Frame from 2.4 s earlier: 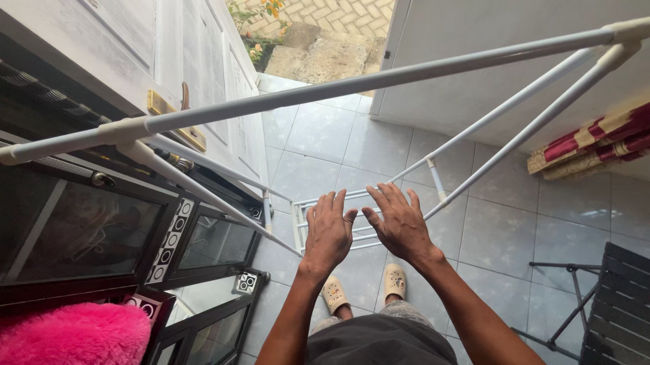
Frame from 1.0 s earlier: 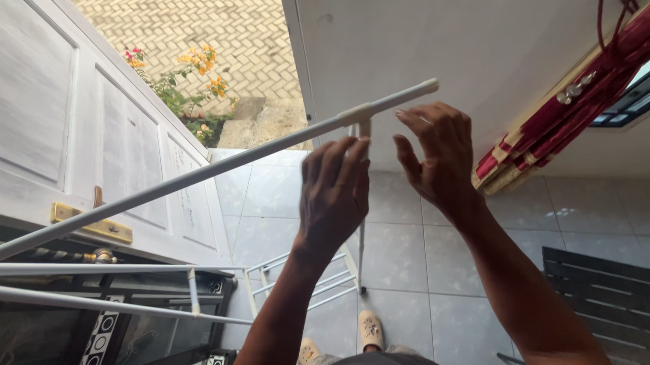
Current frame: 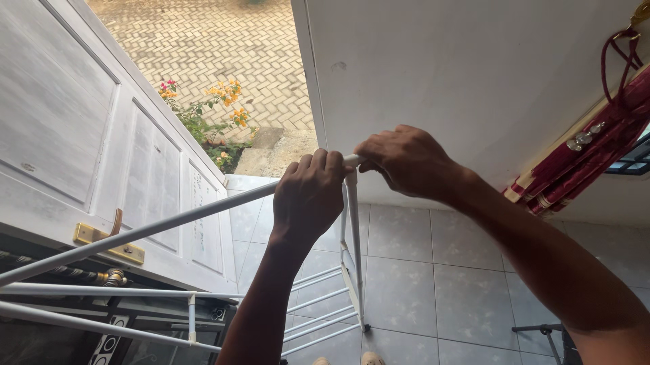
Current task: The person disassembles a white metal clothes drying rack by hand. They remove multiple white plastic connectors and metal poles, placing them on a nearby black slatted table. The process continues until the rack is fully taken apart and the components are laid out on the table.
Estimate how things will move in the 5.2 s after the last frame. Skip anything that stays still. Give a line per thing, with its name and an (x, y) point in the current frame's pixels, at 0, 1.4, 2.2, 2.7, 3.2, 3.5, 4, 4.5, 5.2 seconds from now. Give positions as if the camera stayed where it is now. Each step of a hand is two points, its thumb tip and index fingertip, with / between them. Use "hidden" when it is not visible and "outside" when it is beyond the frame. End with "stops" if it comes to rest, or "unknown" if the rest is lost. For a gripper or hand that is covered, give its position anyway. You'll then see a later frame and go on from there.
right hand: (358, 167)/(361, 157) (371, 174)/(374, 169) (363, 177)/(368, 173) (357, 172)/(354, 155) (358, 173)/(360, 155) (366, 180)/(367, 176) (361, 164)/(359, 151) (363, 176)/(365, 172) (361, 178)/(365, 174)

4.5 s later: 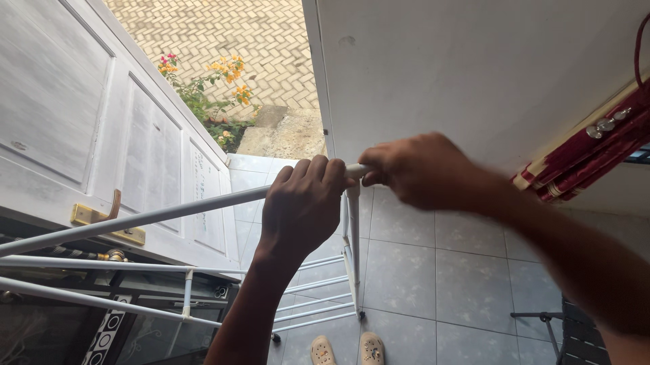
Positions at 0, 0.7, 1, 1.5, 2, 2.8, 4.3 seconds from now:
short white tube with end cap: (398, 165) (396, 165) (414, 161) (415, 157) (402, 220) outside outside
left hand: (349, 174)/(331, 182) (349, 176)/(330, 181) (356, 178)/(334, 184) (350, 175)/(329, 182) (354, 226)/(340, 191) outside (496, 338)/(502, 322)
right hand: (369, 180)/(372, 174) (367, 183)/(371, 177) (369, 168)/(367, 154) (364, 181)/(363, 164) (386, 229)/(386, 211) outside outside

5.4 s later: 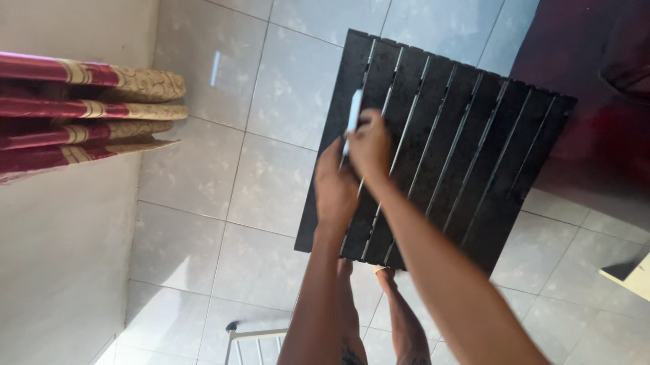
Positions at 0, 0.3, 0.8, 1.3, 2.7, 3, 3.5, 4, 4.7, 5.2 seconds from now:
short white tube with end cap: (352, 120) (339, 197) (327, 198) (315, 248) stops
left hand: (341, 169)/(338, 141) (309, 211)/(311, 194) (318, 228)/(319, 207) (320, 298)/(310, 277) outside outside outside outside outside outside
right hand: (348, 132)/(362, 117) (333, 206)/(347, 191) (322, 204)/(335, 193) (328, 288)/(330, 276) outside outside outside outside outside outside

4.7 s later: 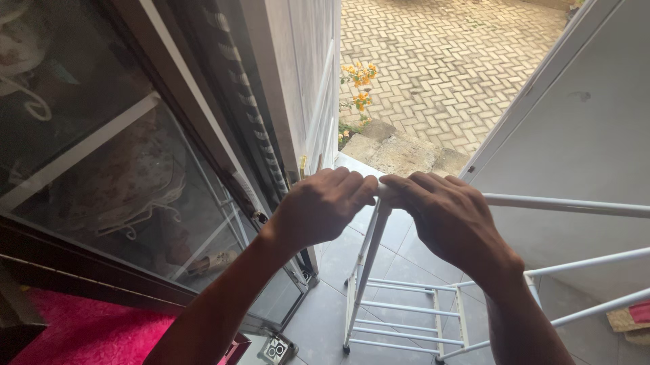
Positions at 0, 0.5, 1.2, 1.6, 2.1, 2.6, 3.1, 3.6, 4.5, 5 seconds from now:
short white tube with end cap: (340, 187) (338, 182) (337, 183) (339, 185) (339, 184) (351, 200) (469, 279) outside outside outside
left hand: (372, 189)/(369, 179) (378, 195)/(372, 178) (368, 185)/(369, 181) (350, 186)/(359, 182) (351, 190)/(346, 188) (345, 202)/(345, 194) (437, 270)/(438, 258) outside outside outside
right hand: (406, 196)/(385, 183) (393, 189)/(391, 183) (395, 187)/(390, 184) (393, 193)/(376, 179) (391, 192)/(368, 175) (370, 199)/(368, 169) (428, 293)/(433, 267) outside outside outside

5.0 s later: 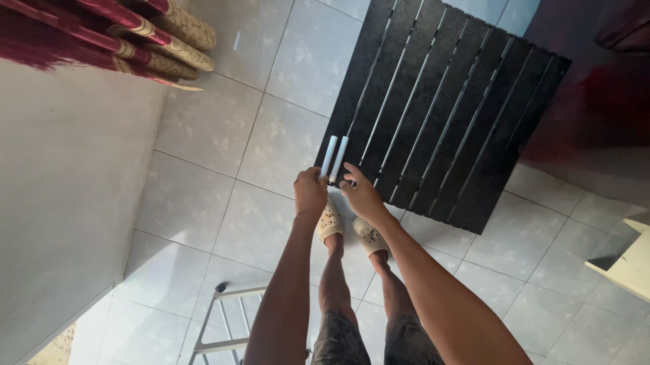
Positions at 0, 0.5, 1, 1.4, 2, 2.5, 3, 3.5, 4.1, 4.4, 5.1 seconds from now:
short white tube with end cap: (339, 158) (341, 154) (320, 160) (320, 160) (320, 160) (320, 160) hidden hidden hidden hidden hidden
short white tube with end cap: (328, 157) (334, 149) (309, 159) (309, 159) (309, 159) (309, 159) hidden hidden hidden hidden hidden
left hand: (324, 177)/(320, 170) (330, 178)/(324, 168) (316, 196)/(314, 180) (316, 206)/(312, 192) outside outside outside outside outside outside outside
right hand: (343, 183)/(347, 164) (334, 180)/(346, 161) (342, 196)/(352, 175) (343, 228)/(343, 205) outside outside outside outside outside outside outside

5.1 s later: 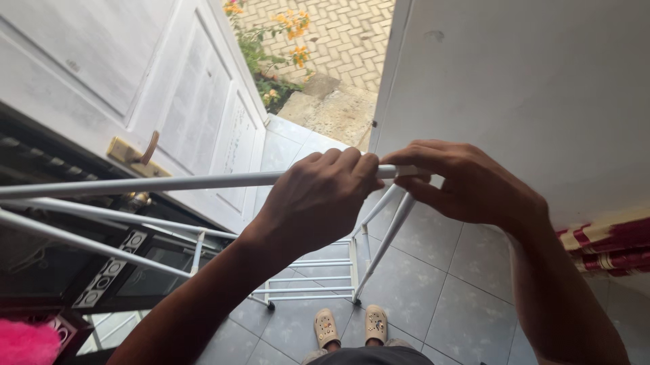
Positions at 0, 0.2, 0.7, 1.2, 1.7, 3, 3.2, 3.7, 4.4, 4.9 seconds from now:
long white metal pole: (198, 181) (203, 184) (193, 211) (214, 191) (158, 209) (182, 205) (217, 196) (196, 220) (161, 262) (258, 300)
left hand: (379, 183)/(359, 178) (381, 186)/(373, 173) (135, 234)/(48, 200) (80, 191)/(53, 182) (67, 192)/(42, 183) (68, 186)/(47, 183) (66, 188)/(43, 182) (64, 186)/(43, 181) (110, 235)/(40, 221) (300, 325)/(304, 315)
right hand: (402, 188)/(386, 167) (400, 190)/(389, 175) (172, 297)/(132, 259) (94, 203)/(131, 201) (59, 212)/(94, 200) (66, 218)/(76, 193) (117, 207)/(150, 207) (84, 222)/(108, 200) (99, 222)/(91, 194) (231, 267)/(243, 236)

